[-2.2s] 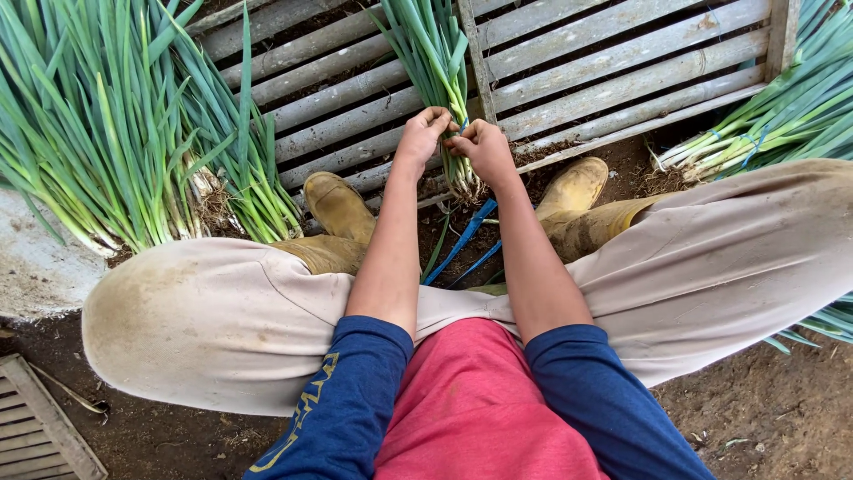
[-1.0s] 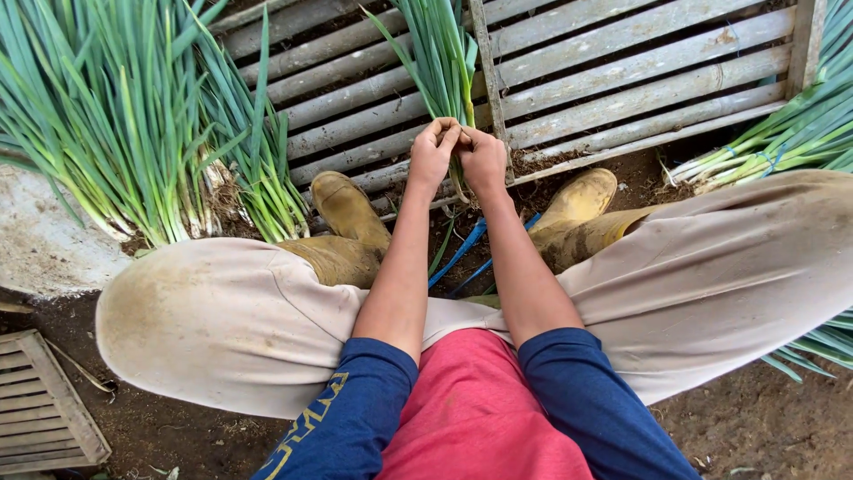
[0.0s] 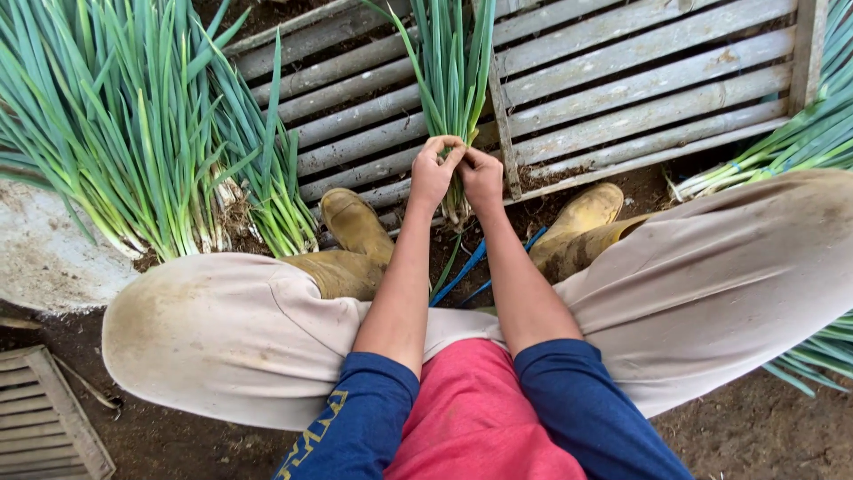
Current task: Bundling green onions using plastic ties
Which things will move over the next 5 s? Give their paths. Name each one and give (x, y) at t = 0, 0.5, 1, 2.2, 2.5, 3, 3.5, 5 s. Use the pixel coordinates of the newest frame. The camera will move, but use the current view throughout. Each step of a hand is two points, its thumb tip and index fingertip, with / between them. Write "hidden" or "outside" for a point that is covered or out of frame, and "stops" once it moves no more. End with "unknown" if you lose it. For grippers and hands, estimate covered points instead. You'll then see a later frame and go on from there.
bunch of green onions: (452, 91) (462, 101) (460, 102) (461, 109) (460, 109) (463, 104) (465, 106) (466, 113)
left hand: (462, 149)/(464, 144) (462, 162)/(466, 153) (466, 160)/(467, 162) (471, 166)/(471, 167) (472, 164)/(471, 164) (468, 162)/(471, 161) (465, 158)/(476, 161) (444, 174)/(449, 170)
right hand: (455, 154)/(449, 149) (467, 154)/(463, 155) (480, 157)/(478, 153) (471, 165)/(479, 163) (475, 162)/(477, 161) (472, 168)/(473, 168) (475, 165)/(479, 173) (496, 163)/(496, 167)

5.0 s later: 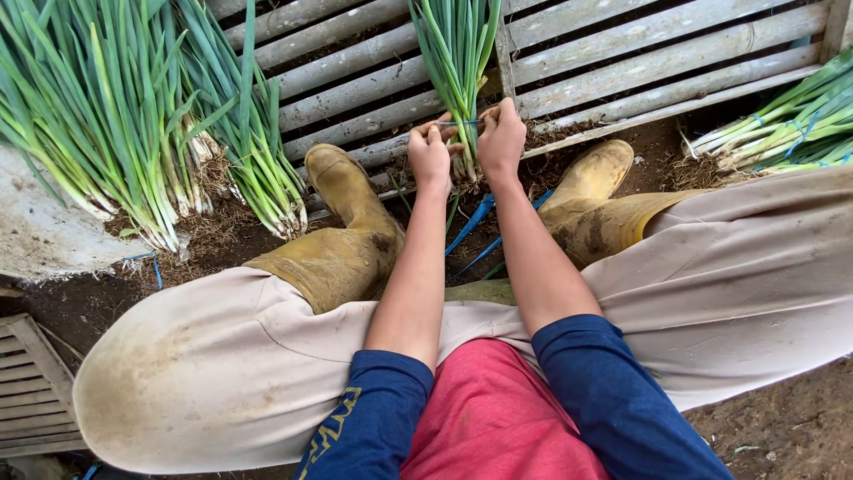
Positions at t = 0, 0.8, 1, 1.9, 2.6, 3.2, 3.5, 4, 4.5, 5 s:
bunch of green onions: (456, 60) (451, 56) (449, 55) (451, 37) (449, 35) (453, 45) stops
left hand: (432, 131)/(438, 126) (427, 112)/(434, 111) (429, 112)/(437, 112) (442, 127)/(435, 117) (445, 119)/(442, 126) (456, 120)/(449, 128) (460, 125)/(448, 126) (455, 121)/(447, 125) stops
right hand: (489, 118)/(489, 123) (487, 113)/(486, 117) (485, 117)/(484, 119) (480, 116)/(478, 118) (491, 115)/(488, 116) (502, 112)/(505, 111) (480, 102)/(474, 102) (477, 131)/(477, 127) (463, 130)/(464, 125) (462, 122)/(461, 116)

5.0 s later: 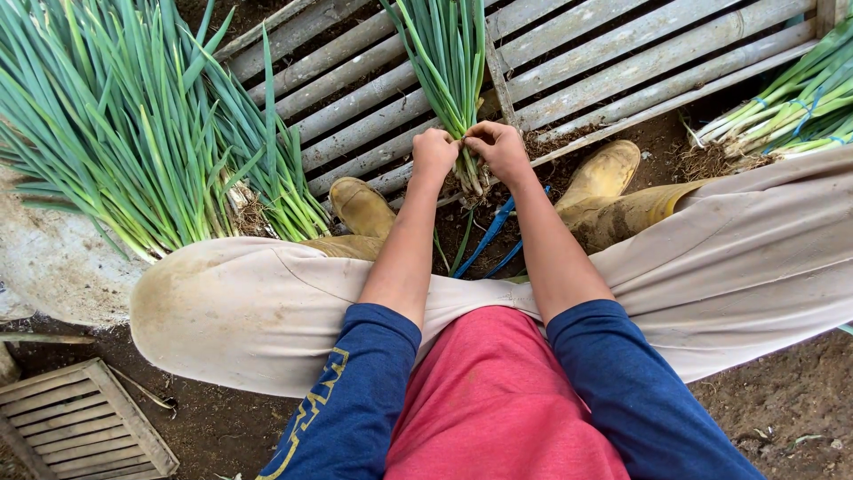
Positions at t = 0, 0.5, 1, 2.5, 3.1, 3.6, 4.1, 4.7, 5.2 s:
bunch of green onions: (450, 73) (448, 76) (447, 76) (447, 84) (445, 81) (448, 76) (450, 87) stops
left hand: (456, 139)/(456, 146) (443, 140)/(446, 152) (462, 135)/(457, 139) (456, 139)/(457, 139) (455, 138)/(455, 142) (457, 125)/(462, 134) (467, 136)/(470, 134) (467, 136)/(465, 141) (465, 138)/(461, 143)

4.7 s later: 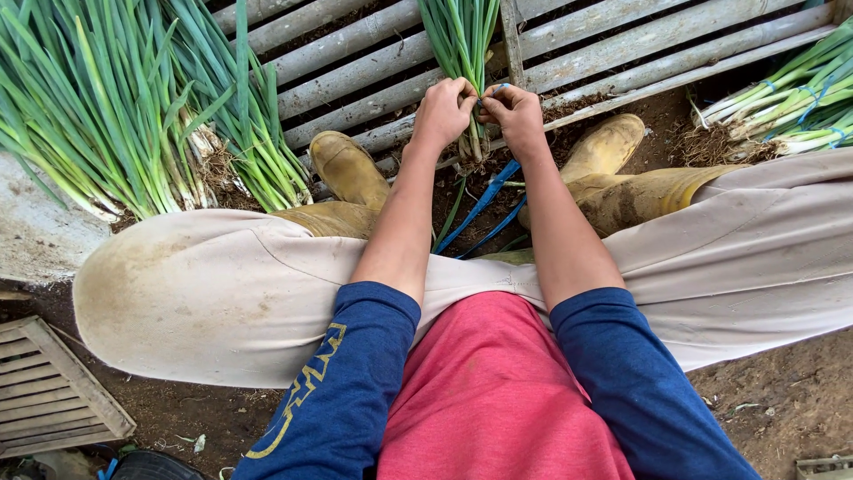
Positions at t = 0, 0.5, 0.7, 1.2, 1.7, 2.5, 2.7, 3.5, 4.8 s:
blue plastic tie: (481, 97) (474, 99) (473, 96) hidden hidden (478, 104) (479, 100) (475, 103) (502, 101)
left hand: (473, 97)/(470, 103) (470, 99)/(466, 105) (467, 98)/(464, 104) (473, 85)/(472, 97) (480, 95)/(464, 101) (468, 92)/(459, 98) (467, 93)/(458, 97) (433, 86)/(434, 91) (501, 55)/(485, 32)
right hand: (482, 98)/(482, 98) (478, 99)/(481, 101) (483, 99)/(483, 100) (479, 91)/(482, 101) (479, 99)/(481, 106) (491, 104)/(489, 104) (490, 100)/(493, 104) (496, 97)/(502, 95) (528, 111)/(516, 92)

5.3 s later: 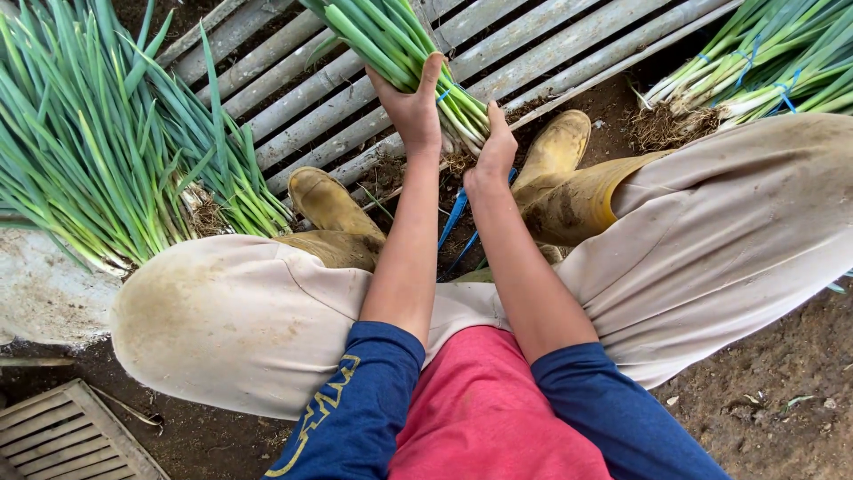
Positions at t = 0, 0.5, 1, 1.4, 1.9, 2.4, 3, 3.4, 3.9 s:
bunch of green onions: (396, 48) (383, 21) (395, 1) (410, 12) outside outside outside outside outside
blue plastic tie: (444, 95) (434, 71) (464, 68) (465, 89) outside outside outside hidden hidden
left hand: (434, 58)/(385, 39) (424, 29)/(360, 2) (438, 32)/(432, 12) (452, 47)/(452, 32) outside outside outside outside/(851, 19) (830, 90)/(838, 45)
right hand: (491, 102)/(475, 105) (488, 76)/(467, 80) (458, 116)/(478, 56) (450, 107)/(475, 69) (620, 5)/outside outside outside (772, 96)/(825, 107) (852, 131)/outside

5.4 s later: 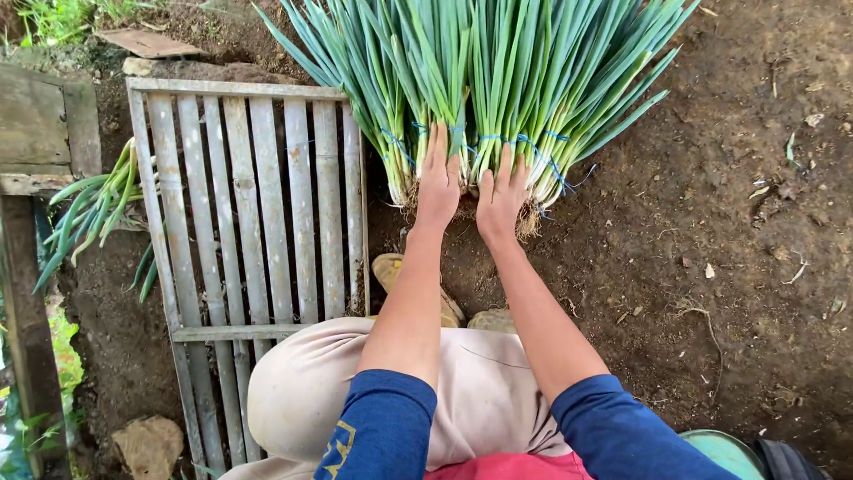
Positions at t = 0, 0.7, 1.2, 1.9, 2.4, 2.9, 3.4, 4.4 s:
left hand: (455, 154)/(439, 123) (486, 182)/(455, 149) (275, 399)/(256, 374) outside outside outside outside outside
right hand: (488, 169)/(508, 143) (508, 156)/(524, 147) (268, 401)/(239, 399) outside outside outside outside outside

